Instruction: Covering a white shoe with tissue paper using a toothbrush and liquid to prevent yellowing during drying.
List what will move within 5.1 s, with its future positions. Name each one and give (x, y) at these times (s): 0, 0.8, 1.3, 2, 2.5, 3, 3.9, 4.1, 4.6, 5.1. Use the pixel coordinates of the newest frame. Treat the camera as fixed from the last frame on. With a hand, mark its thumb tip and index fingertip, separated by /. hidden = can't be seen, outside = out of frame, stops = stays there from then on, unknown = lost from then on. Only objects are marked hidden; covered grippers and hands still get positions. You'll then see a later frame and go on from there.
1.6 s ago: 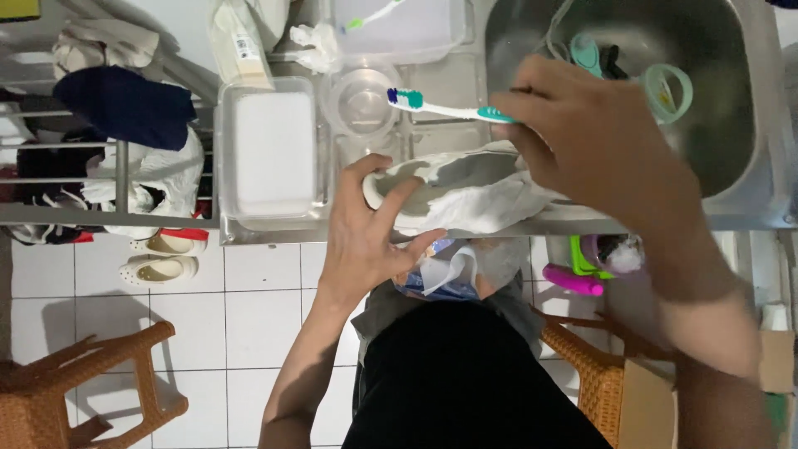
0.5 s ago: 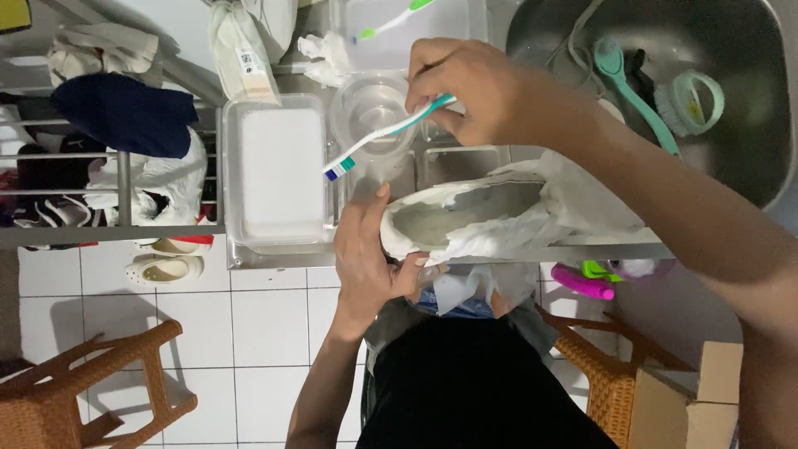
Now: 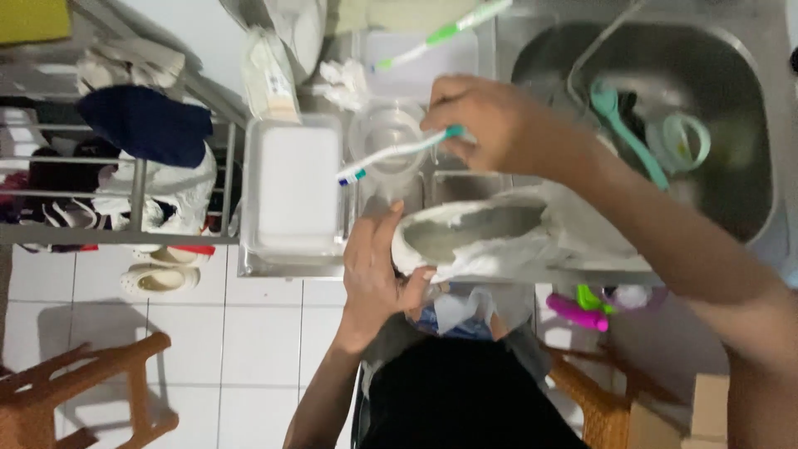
white sneaker: (493, 234) (492, 231) (532, 261) stops
white tissue sheet: (459, 308) (459, 308) (459, 308) (471, 313) (545, 326) (562, 280) (608, 363) (626, 410) (573, 331) (643, 223)
left hand: (429, 268)/(399, 207) (428, 269)/(397, 210) (406, 296)/(361, 243) (465, 321)/(461, 314) (444, 281)/(461, 270) (529, 325)/(514, 225) (511, 350)/(527, 405) (571, 405)/(535, 428) (423, 353)/(492, 414) (614, 250)/(595, 224)
right hand: (446, 145)/(428, 136) (446, 160)/(424, 109) (529, 320)/(536, 324) (496, 318)/(486, 316) (620, 308)/(635, 196) (591, 286)/(756, 150) (716, 348)/(744, 255) (679, 311)/(597, 243) (652, 287)/(639, 277) (662, 258)/(741, 40)

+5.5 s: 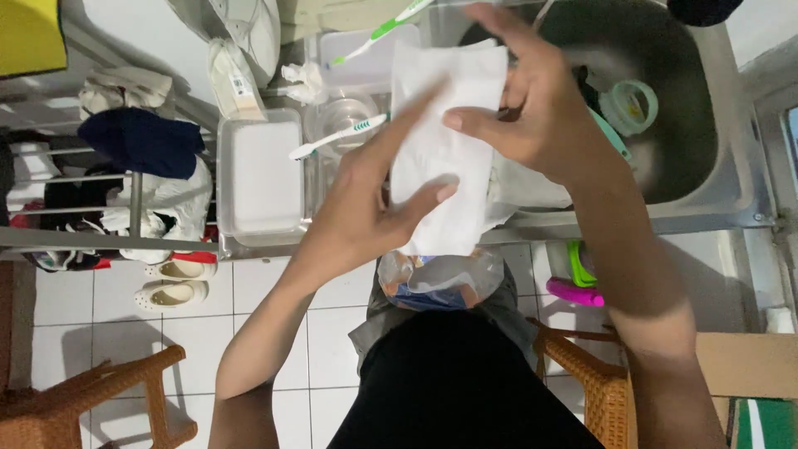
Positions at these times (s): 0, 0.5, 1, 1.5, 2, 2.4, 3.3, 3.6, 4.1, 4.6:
white sneaker: (514, 193) (514, 193) (514, 193) (514, 193) (408, 166) (408, 155) (400, 164) (405, 178) (391, 192) (400, 204)
white tissue sheet: (446, 143) (401, 214) (390, 202) (381, 203) (388, 223) (407, 231) (406, 235) (408, 229) (399, 237) (404, 230)
left hand: (457, 181)/(440, 83) (411, 256)/(394, 205) (388, 243)/(373, 203) (383, 250)/(375, 206) (386, 229)/(381, 211) (362, 218)/(369, 226) (357, 217)/(368, 227) (399, 278)/(367, 235) (380, 228)/(373, 238) (398, 223)/(398, 230)
right hand: (448, 116)/(458, 13) (400, 191)/(390, 157) (394, 200)/(379, 174) (384, 238)/(389, 214) (403, 238)/(402, 222) (407, 239)/(423, 225) (418, 243)/(421, 220) (405, 246)/(420, 215) (402, 221)/(399, 227) (404, 174)/(408, 175)

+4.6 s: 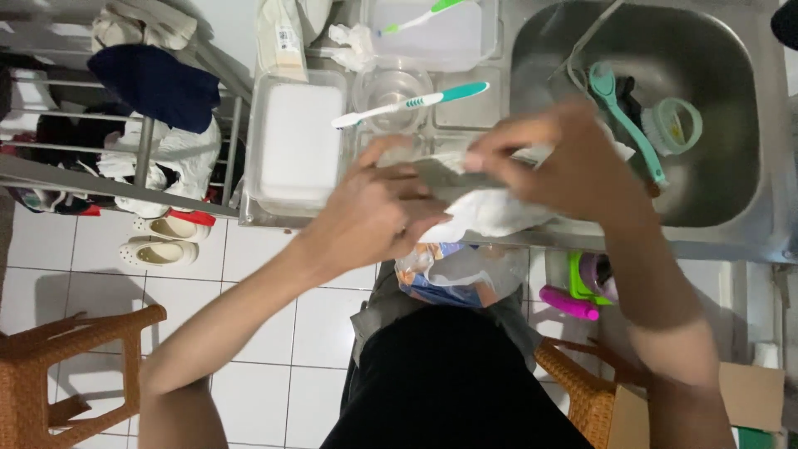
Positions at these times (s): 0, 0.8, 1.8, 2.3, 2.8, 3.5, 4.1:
teal and white toothbrush: (413, 102) (404, 94) (453, 95) (501, 144) (528, 203) (523, 220) (478, 240)
white sneaker: (486, 193) (468, 166) (468, 157) (475, 194) (486, 187) (491, 180) (495, 186)
white tissue sheet: (451, 222) (434, 207) (430, 198) (434, 217) (438, 211) (439, 202) (443, 208)
left hand: (447, 214)/(445, 221) (450, 229)/(410, 183) (414, 209)/(410, 155) (398, 189)/(417, 164) (396, 156)/(415, 129) (402, 150)/(415, 122) (421, 152)/(439, 124)
right hand: (465, 163)/(467, 164) (431, 99)/(412, 94) (452, 95)/(478, 79) (520, 150)/(531, 160) (552, 210)/(522, 196) (541, 235)/(519, 219) (503, 249)/(490, 245)

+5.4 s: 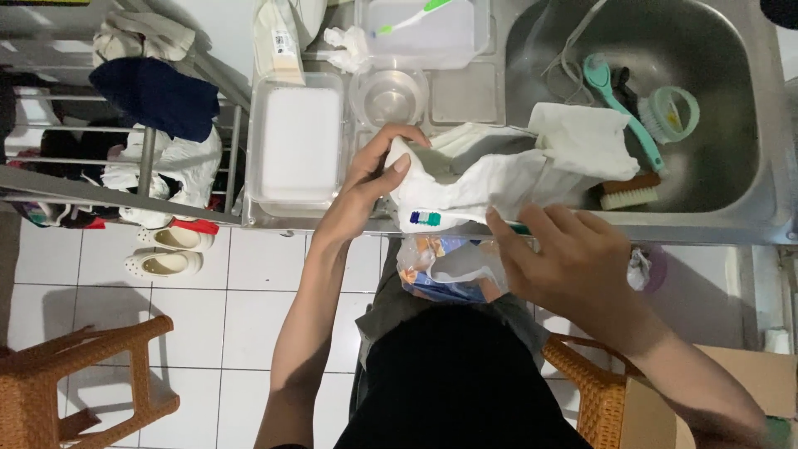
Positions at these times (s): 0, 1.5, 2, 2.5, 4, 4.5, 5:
teal and white toothbrush: (493, 222) (534, 215) (548, 221) (555, 218) (504, 92) (399, 67) (402, 76)
white sneaker: (486, 175) (492, 176) (492, 177) (488, 177) (488, 181) (477, 174) (464, 181)
left hand: (409, 148)/(427, 135) (451, 217)/(431, 148) (450, 215)/(436, 155) (451, 221)/(431, 149) (439, 226)/(424, 143) (430, 222)/(426, 146) (429, 229)/(420, 141)
right hand: (511, 236)/(490, 218) (552, 220)/(548, 214) (555, 226)/(560, 220) (577, 216)/(569, 220) (533, 102)/(522, 100) (419, 71)/(414, 70) (473, 92)/(409, 80)

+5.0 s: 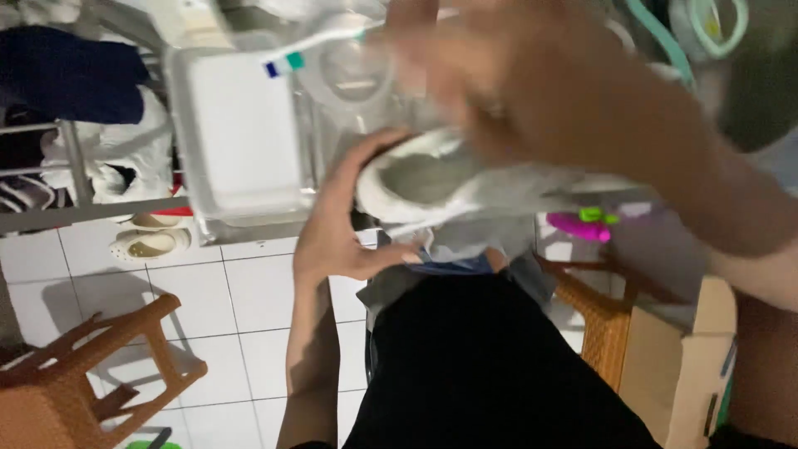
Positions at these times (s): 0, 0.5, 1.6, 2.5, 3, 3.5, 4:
white sneaker: (461, 181) (486, 199) (519, 186) stops
white tissue sheet: (436, 212) (440, 228) (453, 240) stops
white tissue sheet: (455, 241) (455, 241) (486, 275) (566, 156) (541, 149) (527, 225) (575, 175)
left hand: (423, 251)/(398, 132) (417, 247)/(400, 150) (569, 366)/(566, 269) (656, 189)/(744, 40) (604, 204)/(621, 145) outside/(664, 105) (616, 267)/(603, 210)
right hand: (464, 62)/(371, 51) outside (549, 288)/(538, 307) (747, 286)/(789, 96) (740, 207)/(760, 140) outside (678, 124)/(595, 57)

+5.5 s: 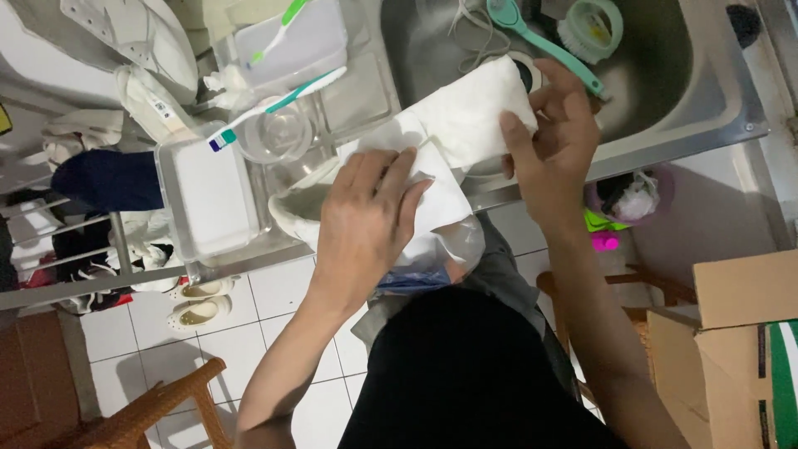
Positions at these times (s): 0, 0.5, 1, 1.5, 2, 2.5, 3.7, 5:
white sneaker: (399, 168) (405, 169) (405, 169) (405, 169) (405, 169) (404, 169) (379, 183) (376, 181)
white tissue sheet: (418, 181) (404, 181) (404, 185) (412, 205) (421, 211) (427, 215) (435, 203) (441, 188)
left hand: (425, 179)/(410, 152) (379, 150)/(361, 116) (327, 164)/(371, 151) (341, 192)/(364, 185) (384, 193)/(407, 170) (420, 177)/(413, 162) (430, 173)/(415, 163) (434, 214)/(412, 169)
right hand: (505, 111)/(533, 68) (537, 127)/(594, 82) (453, 187)/(462, 175) (439, 207)/(430, 196) (440, 201)/(430, 187) (463, 191)/(441, 171) (455, 141)/(503, 90) (472, 136)/(469, 109)

